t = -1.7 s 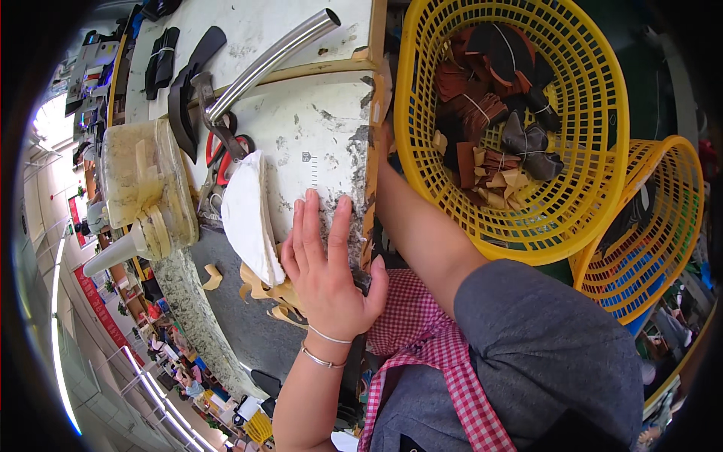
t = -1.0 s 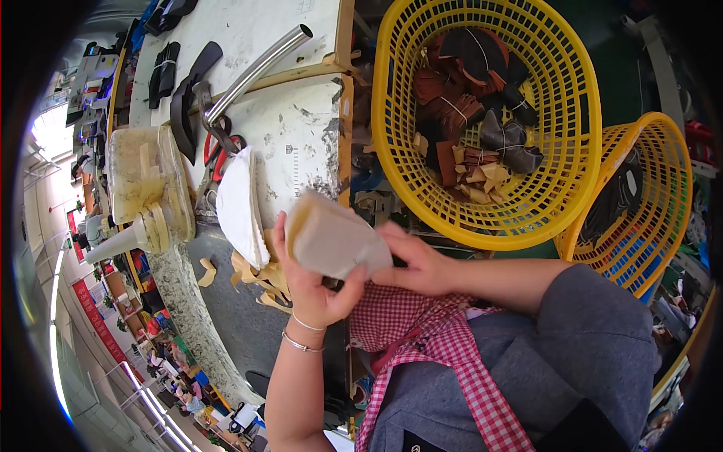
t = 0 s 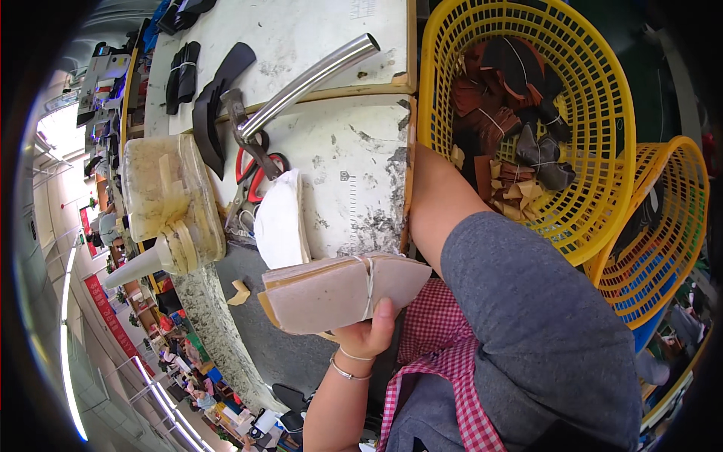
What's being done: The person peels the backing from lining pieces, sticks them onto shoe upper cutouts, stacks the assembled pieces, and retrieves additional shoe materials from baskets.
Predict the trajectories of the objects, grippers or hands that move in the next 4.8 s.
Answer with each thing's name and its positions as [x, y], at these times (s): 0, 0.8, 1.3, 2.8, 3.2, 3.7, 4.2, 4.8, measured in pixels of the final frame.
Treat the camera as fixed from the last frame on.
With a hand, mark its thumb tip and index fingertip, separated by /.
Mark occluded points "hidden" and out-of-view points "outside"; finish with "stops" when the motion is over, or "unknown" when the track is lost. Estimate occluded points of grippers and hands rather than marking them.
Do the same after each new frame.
banded bundle of long beige lining pieces: [342, 293] [311, 233] [238, 175] stops
banded bundle of scalloped lining pieces: hidden [426, 228] [422, 319] [440, 325] [445, 319] [413, 300] [400, 292] [294, 427]
banded bundle of long tan-backed pieces: hidden hidden hidden hidden hidden hidden [477, 96] [218, 109]
left hand: [386, 303]/[347, 263] [348, 261]/[337, 234] [437, 368]/[417, 292] [438, 351]/[427, 302] [441, 346]/[430, 302] [426, 333]/[412, 291] [414, 310]/[386, 263] [294, 443]/[277, 404]
right hand: [358, 117]/[345, 119] [441, 236]/[427, 236] [461, 320]/[422, 302] [257, 166]/[261, 167] [248, 181]/[252, 172] [372, 117]/[377, 97] [512, 94]/[508, 93] [231, 104]/[237, 55]

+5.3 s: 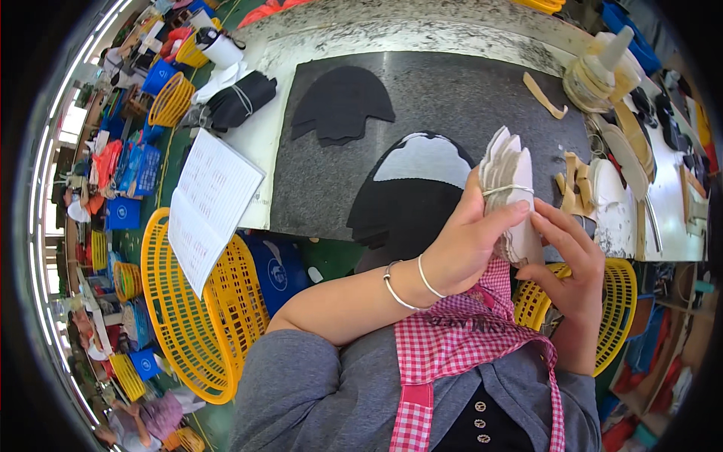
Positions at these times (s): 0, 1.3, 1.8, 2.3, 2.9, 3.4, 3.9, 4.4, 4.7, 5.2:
banded bundle of scalloped lining pieces: [508, 198] [373, 117] [338, 119] [558, 204] hidden hidden hidden hidden hidden hidden
scalloped white lining piece: hidden hidden [484, 96] [481, 105] [481, 105] [481, 105] [481, 104] [525, 111] [452, 136] [449, 129]
black shoe upper cutout: [342, 104] [342, 104] [342, 104] [342, 104] [342, 104] [342, 104] [346, 108] [425, 180] [439, 196] [439, 196]
left hand: [520, 206]/[509, 158] [416, 133]/[365, 86] [352, 131]/[357, 108] [523, 276]/[506, 148] [380, 122]/[391, 95] [303, 126]/[301, 111] [325, 100]/[304, 96] [361, 157]/[361, 103] [415, 185]/[412, 158] [438, 151]/[450, 146]
right hand: [517, 277]/[534, 215] [441, 153]/[445, 145] [513, 92]/[513, 90] [550, 233]/[576, 181] [608, 247]/[603, 246] [631, 206]/[633, 197] [472, 117]/[469, 108] [529, 91]/[528, 77] [461, 148]/[454, 127] [461, 162]/[463, 141]

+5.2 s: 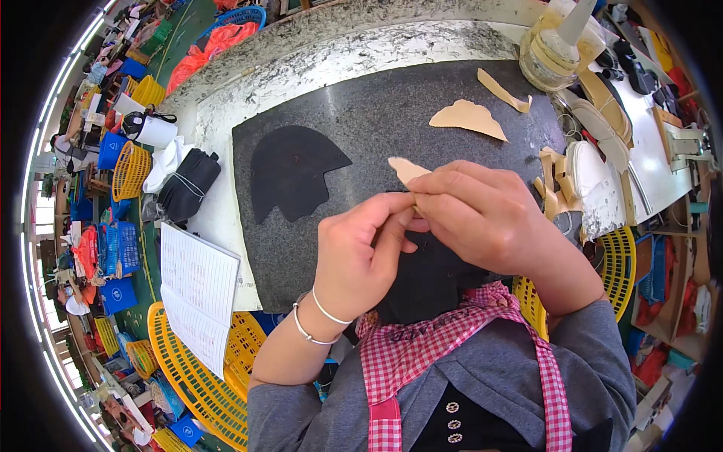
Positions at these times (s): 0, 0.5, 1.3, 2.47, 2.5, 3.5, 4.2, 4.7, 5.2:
scalloped white lining piece: [412, 177] [403, 168] [361, 160] [405, 225] [405, 225] hidden hidden hidden hidden
scalloped white lining piece: [468, 119] [468, 119] [468, 119] [468, 119] [468, 119] [447, 204] [445, 233] [449, 231] [460, 239]
tan backing paper: hidden hidden [526, 227] [503, 223] stops
left hand: [405, 214]/[417, 202] [429, 226]/[416, 203] [288, 206]/[331, 145] [356, 225]/[326, 222] [346, 218]/[315, 212] [408, 255]/[402, 237] [377, 243]/[379, 247] [378, 239]/[381, 243] [391, 246]/[393, 246]
right hand: [433, 220]/[431, 203] [435, 198]/[431, 184] [535, 197]/[502, 197] [428, 180]/[458, 165] [432, 164]/[458, 149] [436, 263]/[424, 248] [498, 357]/[497, 339] [487, 334]/[491, 316] [490, 334]/[495, 311]

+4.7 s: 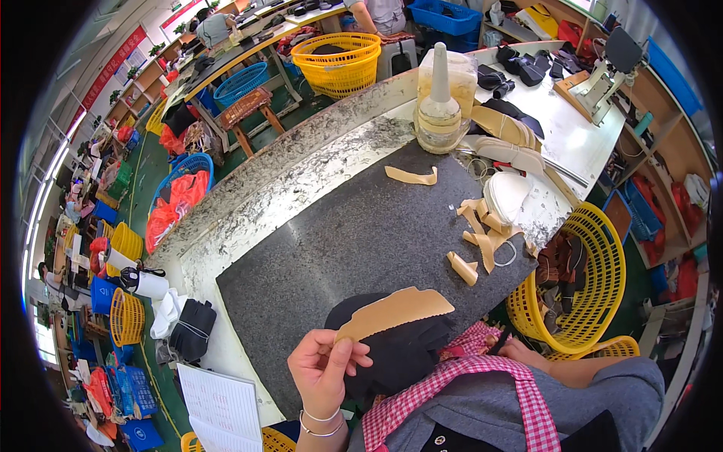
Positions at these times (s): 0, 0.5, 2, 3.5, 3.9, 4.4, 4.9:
scalloped white lining piece: [396, 312] [408, 314] [374, 274] [360, 294] [327, 304] [330, 309] [363, 318]
tan backing paper: hidden hidden hidden [361, 271] [456, 293] hidden hidden
left hand: [342, 337]/[346, 340] [352, 339]/[356, 339] [345, 311]/[350, 315] [320, 338]/[330, 326] [277, 349]/[293, 305] [331, 353]/[270, 314] [345, 343]/[339, 353]
right hand: [500, 371]/[496, 355] [502, 370]/[497, 349] [376, 319]/[368, 312] [387, 239]/[369, 248] [428, 272]/[415, 276] [371, 294]/[371, 292] [380, 309]/[394, 301]

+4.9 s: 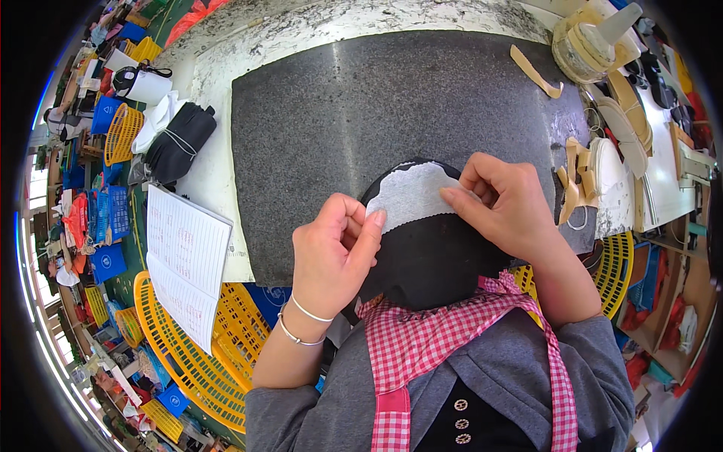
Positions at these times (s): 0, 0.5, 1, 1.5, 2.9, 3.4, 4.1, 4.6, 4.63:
scalloped white lining piece: [412, 193] [431, 194] [454, 230] [415, 289] [482, 281] [403, 320] [382, 357] [302, 352] [297, 353]
black shoe upper cutout: [427, 240] [435, 248] [443, 280] [406, 331] [476, 315] [401, 351] [398, 354] [327, 348] [324, 351]
stack of black shoe uppers with white linings: [427, 240] [429, 240] [437, 275] [397, 327] [485, 315] [406, 334] [394, 356] [319, 347] [315, 346]
left hand: [380, 217]/[366, 226] [429, 237]/[375, 172] [441, 269]/[401, 189] [411, 322]/[348, 240] [457, 304]/[492, 259] [390, 333]/[374, 252] [390, 362]/[389, 363] [318, 366]/[298, 348] [313, 364]/[294, 345]
right hand: [450, 195]/[471, 195] [450, 196]/[470, 164] [459, 260]/[473, 200] [425, 318]/[434, 250] [493, 320]/[488, 276] [425, 343]/[447, 272] [302, 276]/[276, 279] [324, 354]/[297, 346] [324, 355]/[298, 346]

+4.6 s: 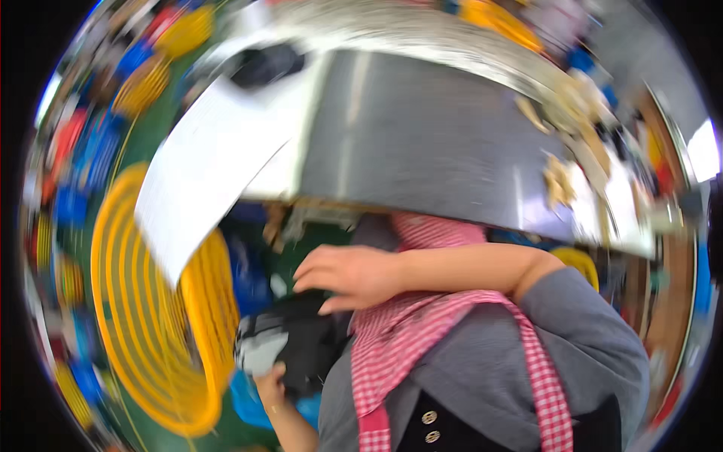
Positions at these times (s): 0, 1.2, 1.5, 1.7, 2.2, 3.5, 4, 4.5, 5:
scalloped white lining piece: [263, 351] [299, 191] [347, 158] [373, 149] [472, 121] [269, 378] [318, 408] [259, 412] hidden
black shoe upper cutout: [296, 353] [355, 224] [386, 201] [410, 190] [503, 150] [285, 377] [333, 414] [266, 418] hidden
stack of black shoe uppers with white linings: [288, 345] [366, 198] [411, 187] [489, 174] [528, 142] [283, 378] [330, 413] [265, 416] hidden
white rubber band: hidden [547, 139] [554, 137] [521, 139] hidden [308, 345] [340, 407] hidden hidden
lined notebook with blue cover: [209, 169] [209, 169] [209, 169] [209, 169] [209, 169] [209, 169] [209, 169] [209, 169] [203, 198]
left hand: [281, 366]/[260, 344] [329, 229]/[340, 190] [364, 208]/[384, 185] [428, 189]/[445, 178] [422, 200]/[461, 192] [309, 355]/[297, 359] [338, 414]/[322, 421] [322, 315]/[316, 307] [207, 242]/[198, 237]
right hand: [326, 312]/[302, 291] [550, 160]/[548, 157] [555, 143]/[557, 146] [527, 142]/[518, 125] [506, 189]/[491, 150] [314, 313]/[287, 321] [324, 299]/[301, 297] [290, 276]/[264, 276] [239, 145]/[227, 123]

